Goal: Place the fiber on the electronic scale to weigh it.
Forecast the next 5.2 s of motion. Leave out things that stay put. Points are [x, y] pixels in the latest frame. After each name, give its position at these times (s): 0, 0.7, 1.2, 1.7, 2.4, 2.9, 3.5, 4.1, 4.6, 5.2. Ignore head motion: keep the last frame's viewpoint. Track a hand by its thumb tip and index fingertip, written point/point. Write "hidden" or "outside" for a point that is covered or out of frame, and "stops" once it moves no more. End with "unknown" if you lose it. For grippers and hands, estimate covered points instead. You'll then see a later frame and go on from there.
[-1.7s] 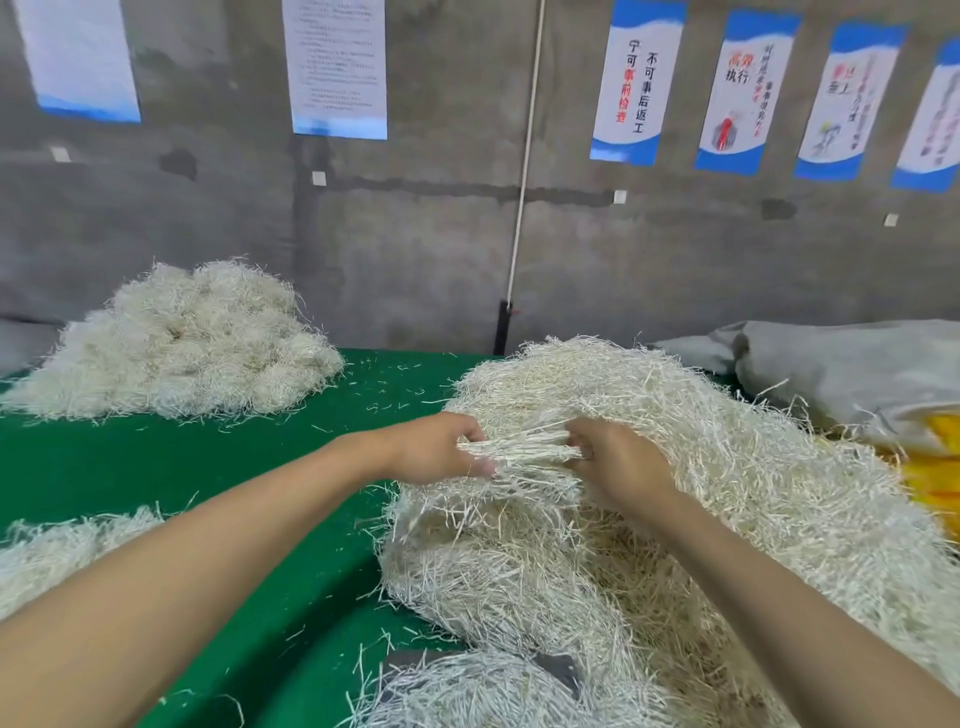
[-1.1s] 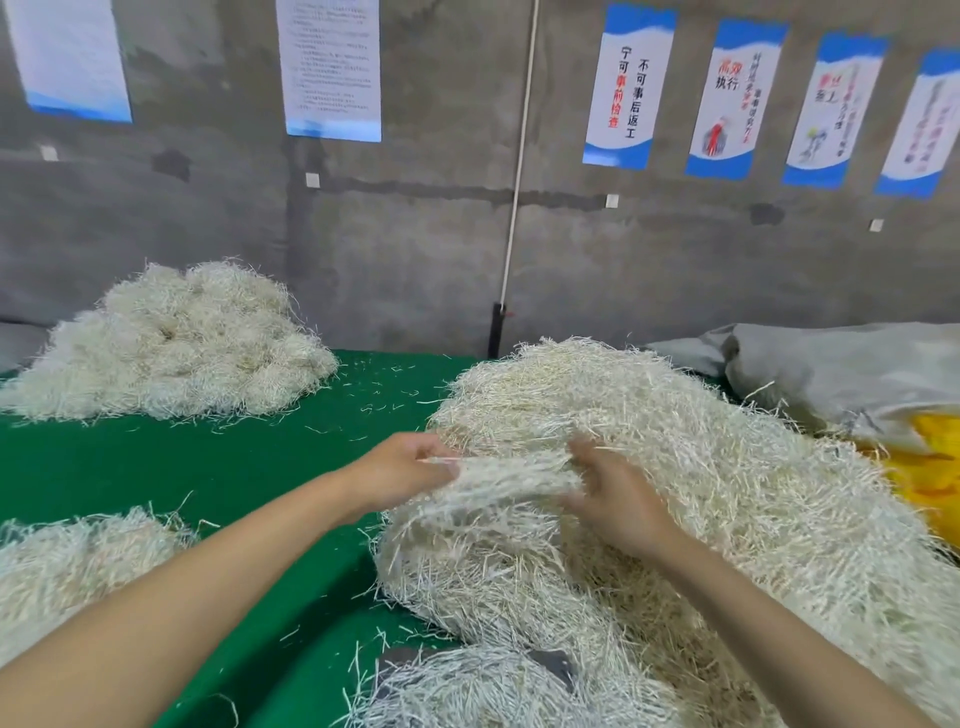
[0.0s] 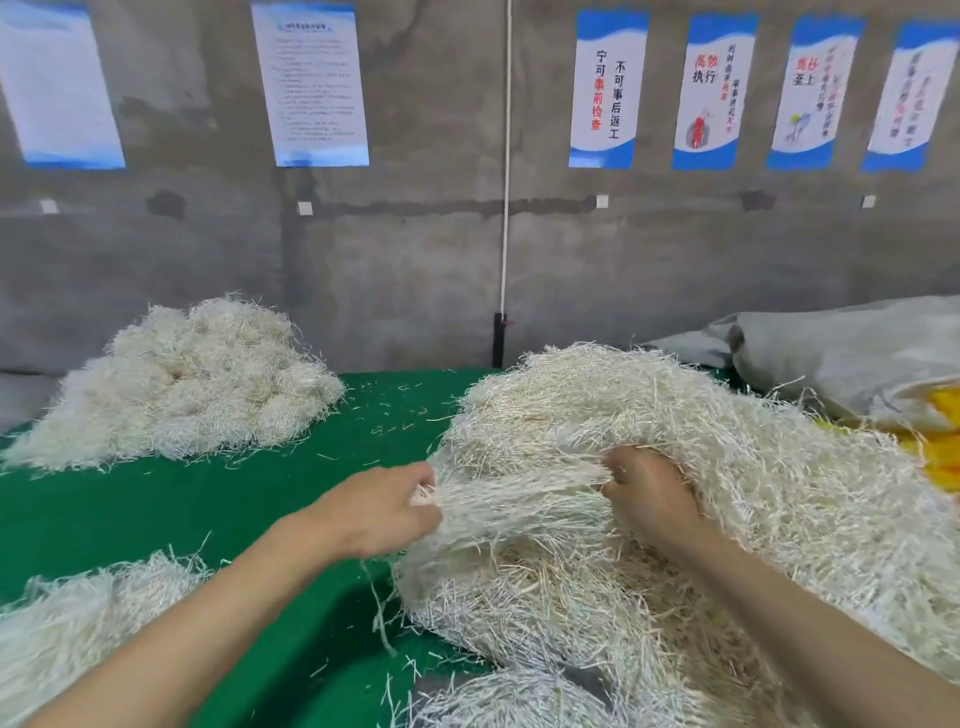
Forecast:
bunch of white shredded fiber: [510, 501] [451, 434] [415, 444] [481, 518] [353, 389] [427, 367] [431, 349] [367, 348] [356, 350] [547, 442]
left hand: [433, 511]/[435, 501] [389, 393]/[396, 371] [355, 374]/[373, 375] [438, 483]/[406, 516] [291, 352]/[327, 372] [416, 331]/[425, 350] [444, 349]/[435, 347] [369, 319]/[371, 323] [364, 323]/[376, 330] [578, 419]/[607, 427]
right hand: [619, 485]/[610, 470] [493, 506]/[532, 432] [570, 493]/[589, 470] [587, 508]/[610, 479] [558, 486]/[567, 464] [448, 393]/[436, 397] [437, 412]/[490, 323] [434, 610]/[436, 538] [498, 591]/[480, 580] [499, 507]/[539, 355]

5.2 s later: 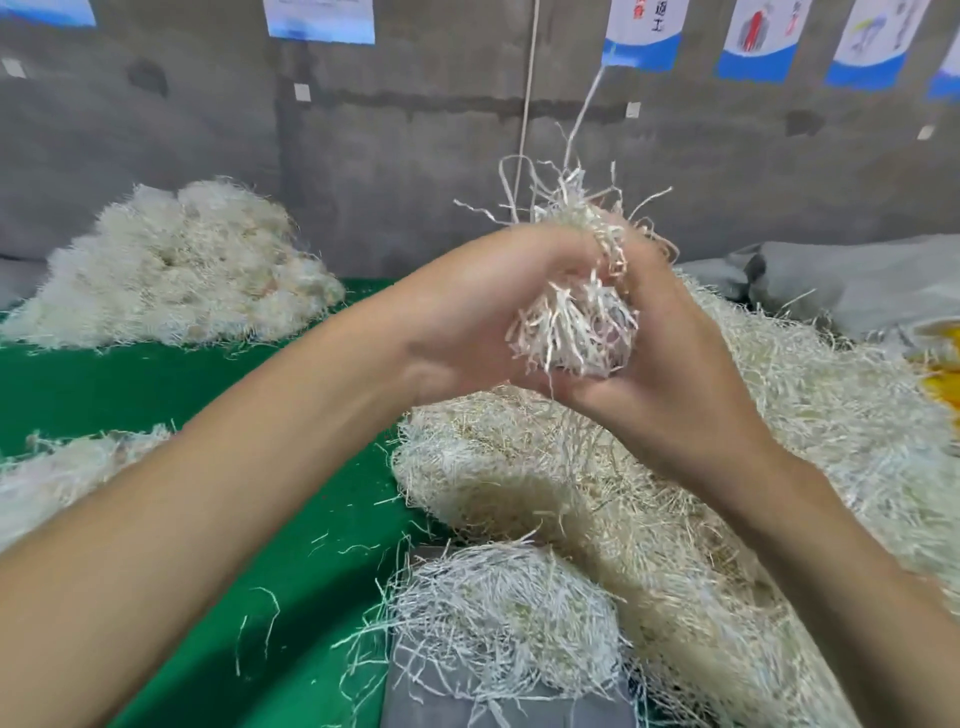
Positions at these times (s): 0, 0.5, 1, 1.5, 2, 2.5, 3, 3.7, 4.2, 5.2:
bunch of white shredded fiber: [578, 300] [594, 377] [505, 555] [481, 612] [493, 616] [493, 616] [493, 616] [513, 613] [493, 535] [510, 394]
left hand: [609, 288]/[640, 299] [483, 352]/[506, 338] [512, 554]/[472, 529] [464, 567]/[465, 450] [487, 480]/[519, 459] [429, 426]/[487, 434] [433, 437]/[492, 444] [520, 699]/[476, 512] [522, 560]/[534, 520] [530, 402]/[479, 344]
right hand: [512, 379]/[572, 215] [584, 434]/[613, 433] [519, 572]/[496, 450] [499, 594]/[469, 565] [551, 497]/[514, 466] [584, 472]/[558, 448] [581, 481]/[556, 459] [571, 619]/[564, 588] [516, 547]/[507, 524] [490, 447]/[509, 398]

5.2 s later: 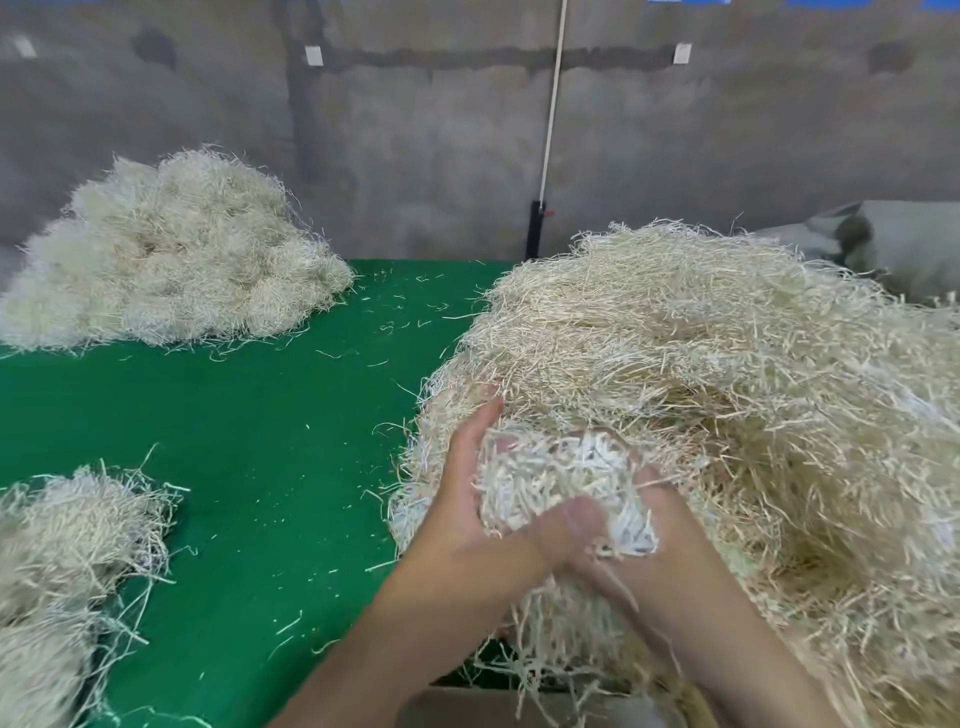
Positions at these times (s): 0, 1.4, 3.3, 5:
bunch of white shredded fiber: [559, 488] [544, 492] hidden [513, 499]
left hand: [606, 527]/[503, 376] [638, 616]/[529, 452] unknown
right hand: [522, 561]/[552, 459] [541, 454]/[520, 451] unknown

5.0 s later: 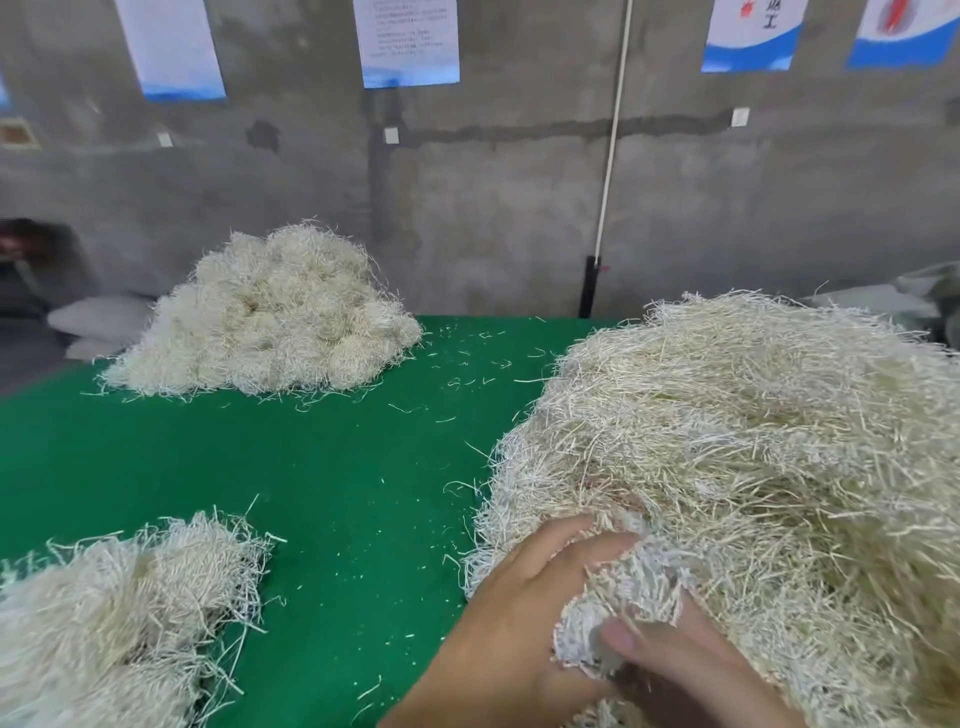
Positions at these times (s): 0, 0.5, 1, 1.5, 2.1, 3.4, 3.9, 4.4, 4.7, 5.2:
bunch of white shredded fiber: [627, 593] [575, 564] [572, 574] [566, 553] [462, 487] hidden hidden hidden hidden hidden
bunch of white shredded fiber: hidden hidden hidden hidden hidden hidden hidden [733, 501] [715, 480] [597, 453]
left hand: [641, 691]/[654, 539] [607, 551]/[550, 454] [575, 538]/[535, 486] [606, 573]/[526, 487] [470, 494]/[386, 453] [349, 672]/[361, 594] [830, 725]/[745, 543] [679, 468]/[656, 419] [638, 405]/[696, 402] [486, 335]/[525, 340]
right hand: [572, 698]/[553, 555] [578, 653]/[582, 541] [570, 632]/[587, 547] [587, 634]/[582, 563] [641, 602]/[619, 563] [692, 568]/[673, 532] [839, 668]/[783, 570] [773, 579]/[824, 454] [789, 557]/[814, 446] [895, 538]/[867, 493]

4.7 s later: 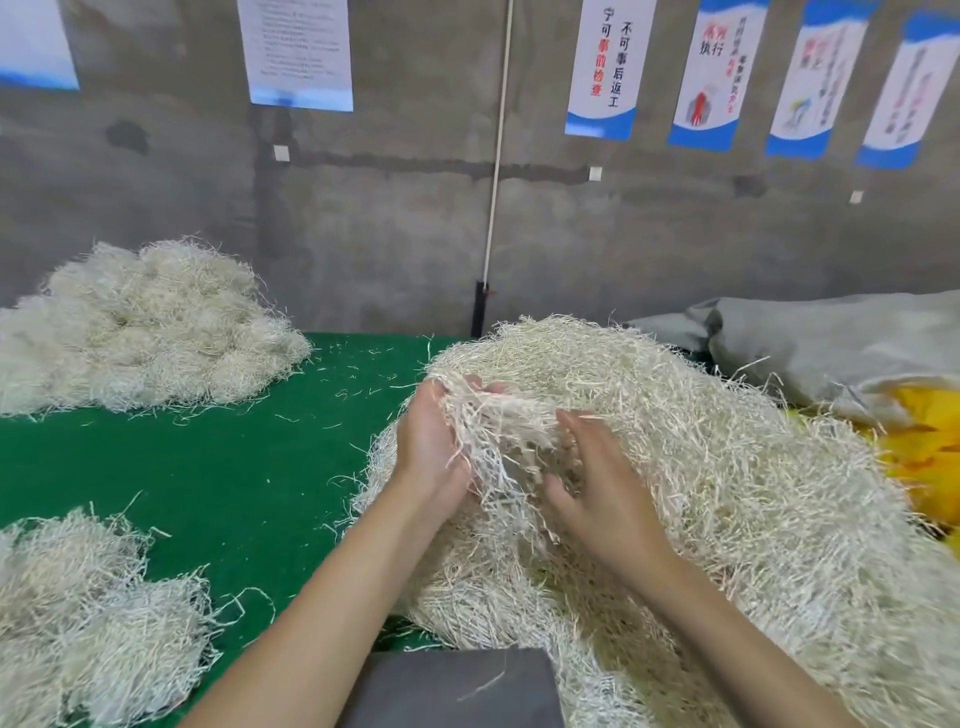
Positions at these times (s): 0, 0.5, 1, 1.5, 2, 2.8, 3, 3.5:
bunch of white shredded fiber: [495, 432] [424, 421] [386, 402] [480, 456] [476, 468] [394, 400] [365, 371] [382, 405]
left hand: [449, 388]/[484, 384] [346, 342]/[373, 346] [290, 340]/[323, 347] [447, 434]/[441, 411] [374, 460]/[389, 448] [340, 363]/[372, 372] [294, 344]/[332, 343] [376, 351]/[365, 347]
right hand: [539, 478]/[552, 408] [583, 455]/[580, 435] [499, 445]/[507, 456] [585, 433]/[584, 447] [617, 470]/[617, 476] [442, 427]/[454, 455] [486, 469]/[487, 489] [585, 512]/[590, 478]

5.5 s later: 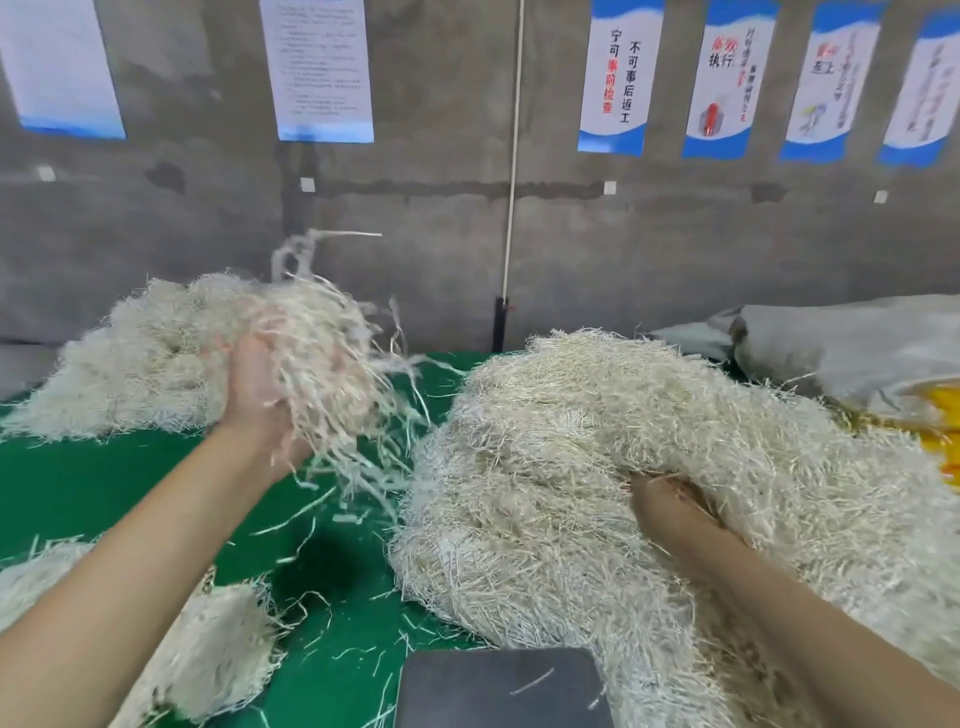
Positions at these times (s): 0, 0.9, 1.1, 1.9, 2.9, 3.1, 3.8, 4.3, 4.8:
bunch of white shredded fiber: [322, 368] [508, 489] [503, 433] [491, 723] outside stops
small tuft of white fiber: hidden hidden hidden hidden hidden hidden hidden [597, 568] [577, 439]
left hand: [289, 309]/[334, 316] [532, 488]/[507, 457] [541, 425]/[517, 408] [508, 690]/[498, 655] [524, 578]/[535, 567] [513, 599]/[527, 590] [503, 556]/[512, 554] [492, 554]/[503, 547] [475, 535]/[485, 520]
right hand: [631, 504]/[625, 499] [568, 504]/[541, 478] [507, 499]/[498, 391] outside/[528, 697] outside/[532, 694] [582, 639]/[563, 605] [599, 559]/[585, 525] [603, 548]/[598, 566] [590, 394]/[591, 386]

